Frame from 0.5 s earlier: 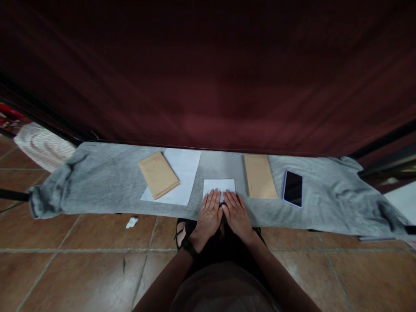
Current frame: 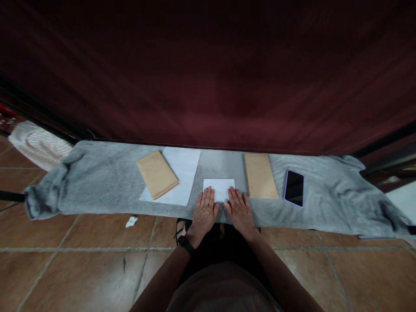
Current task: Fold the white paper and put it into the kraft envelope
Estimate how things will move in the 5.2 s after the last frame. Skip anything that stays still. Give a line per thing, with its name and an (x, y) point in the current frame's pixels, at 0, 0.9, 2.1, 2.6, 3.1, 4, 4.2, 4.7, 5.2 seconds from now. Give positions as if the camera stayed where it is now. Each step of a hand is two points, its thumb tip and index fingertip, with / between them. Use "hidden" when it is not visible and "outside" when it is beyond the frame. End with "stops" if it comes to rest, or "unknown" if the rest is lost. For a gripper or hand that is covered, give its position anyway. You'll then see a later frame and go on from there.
left hand: (216, 205)/(214, 191) (218, 203)/(219, 188) (212, 199)/(209, 186) (220, 198)/(220, 185) (219, 195)/(218, 183) (214, 197)/(211, 184) (222, 203)/(217, 188) (227, 206)/(222, 192) (221, 204)/(222, 191)
right hand: (226, 204)/(228, 191) (226, 202)/(226, 189) (230, 198)/(231, 187) (226, 196)/(225, 186) (225, 194)/(225, 183) (233, 193)/(237, 184) (234, 193)/(234, 187) (232, 196)/(233, 191) (229, 196)/(226, 199)

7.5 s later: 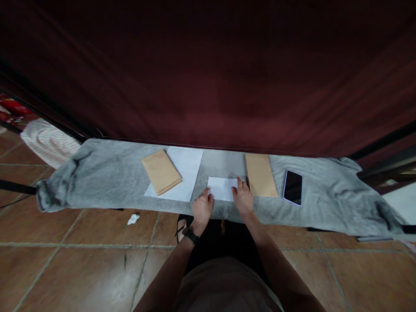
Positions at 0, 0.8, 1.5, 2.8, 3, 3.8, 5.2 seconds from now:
left hand: (210, 196)/(208, 190) (224, 209)/(219, 192) (218, 203)/(215, 189) (215, 195)/(212, 182) (219, 194)/(218, 182) (219, 191)/(215, 179) (218, 192)/(212, 179)
right hand: (235, 188)/(238, 179) (221, 209)/(218, 195) (229, 206)/(230, 192) (230, 198)/(233, 186) (229, 196)/(230, 184) (226, 192)/(229, 181) (225, 196)/(228, 185)

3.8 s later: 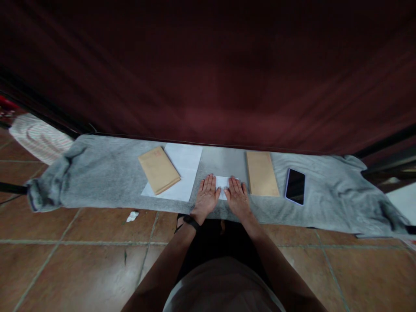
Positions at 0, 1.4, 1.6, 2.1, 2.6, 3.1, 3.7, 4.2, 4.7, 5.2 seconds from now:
left hand: (219, 190)/(215, 178) (218, 191)/(212, 178) (218, 191)/(211, 178) (214, 193)/(209, 180) (223, 204)/(223, 190) (220, 204)/(222, 190) (220, 204)/(214, 187) (219, 204)/(212, 188) (225, 207)/(225, 193) (222, 201)/(224, 188)
right hand: (227, 191)/(229, 180) (226, 196)/(228, 184) (228, 196)/(231, 184) (233, 196)/(235, 184) (233, 196)/(235, 184) (225, 205)/(227, 191) (228, 205)/(233, 191) (229, 205)/(234, 190) (230, 204)/(233, 190) (226, 199)/(225, 188)

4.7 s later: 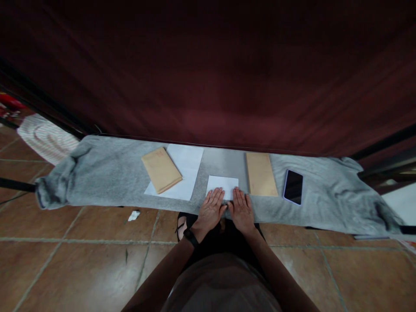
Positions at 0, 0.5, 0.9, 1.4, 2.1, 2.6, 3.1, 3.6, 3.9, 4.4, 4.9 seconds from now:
kraft envelope: (162, 169) (162, 169) (162, 169) (162, 169) (162, 169) (161, 168) (162, 169) (146, 179) (184, 189) (195, 191) (198, 193)
left hand: (225, 206)/(225, 193) (223, 200)/(225, 188) (220, 191)/(220, 179) (222, 194)/(222, 181) (214, 200)/(209, 186) (170, 184)/(158, 179) (163, 182)/(151, 179) (162, 189)/(154, 196) (197, 202)/(193, 203) (205, 206)/(203, 202) (212, 212)/(210, 194)
right hand: (230, 204)/(233, 190) (226, 198)/(225, 188) (226, 192)/(226, 181) (228, 193)/(229, 182) (233, 200)/(235, 187) (224, 204)/(225, 192) (224, 203)/(225, 192) (224, 203)/(224, 191) (212, 194)/(208, 189) (212, 199)/(209, 197) (220, 198)/(216, 196)

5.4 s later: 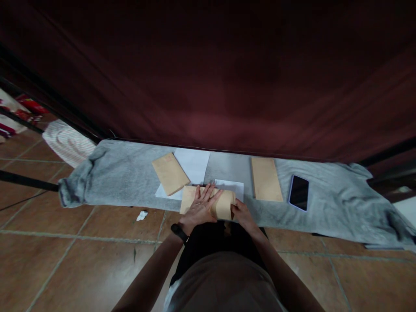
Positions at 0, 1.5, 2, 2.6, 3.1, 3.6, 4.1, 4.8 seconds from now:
folded white paper: (229, 191) (229, 191) (229, 191) (229, 191) (229, 191) (229, 191) (233, 191) (239, 198)
kraft envelope: (207, 203) (216, 209) (214, 207) (210, 205) (201, 202) stops
left hand: (216, 220)/(221, 191) (220, 224)/(233, 201) (211, 217)/(220, 195) (213, 216)/(220, 192) (203, 212)/(206, 187) stops

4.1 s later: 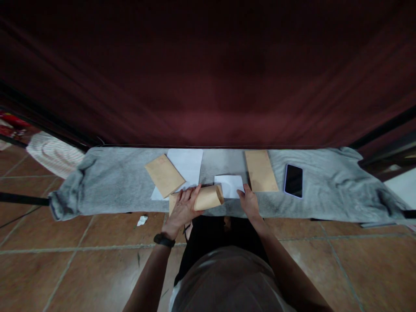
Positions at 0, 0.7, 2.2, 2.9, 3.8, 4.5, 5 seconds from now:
folded white paper: (229, 186) (235, 192) (232, 196) (232, 195) (233, 193) (234, 193) hidden
kraft envelope: (196, 200) (195, 200) (202, 198) (205, 199) hidden (209, 197) (221, 177)
left hand: (201, 210)/(200, 186) (202, 211)/(200, 186) (209, 211)/(210, 184) (212, 214)/(212, 186) unknown
right hand: (239, 192)/(241, 188) (247, 195)/(245, 196) (242, 197)/(241, 202) (234, 200)/(232, 202) (233, 199)/(232, 200) (233, 199)/(232, 200) (236, 192)/(235, 191)

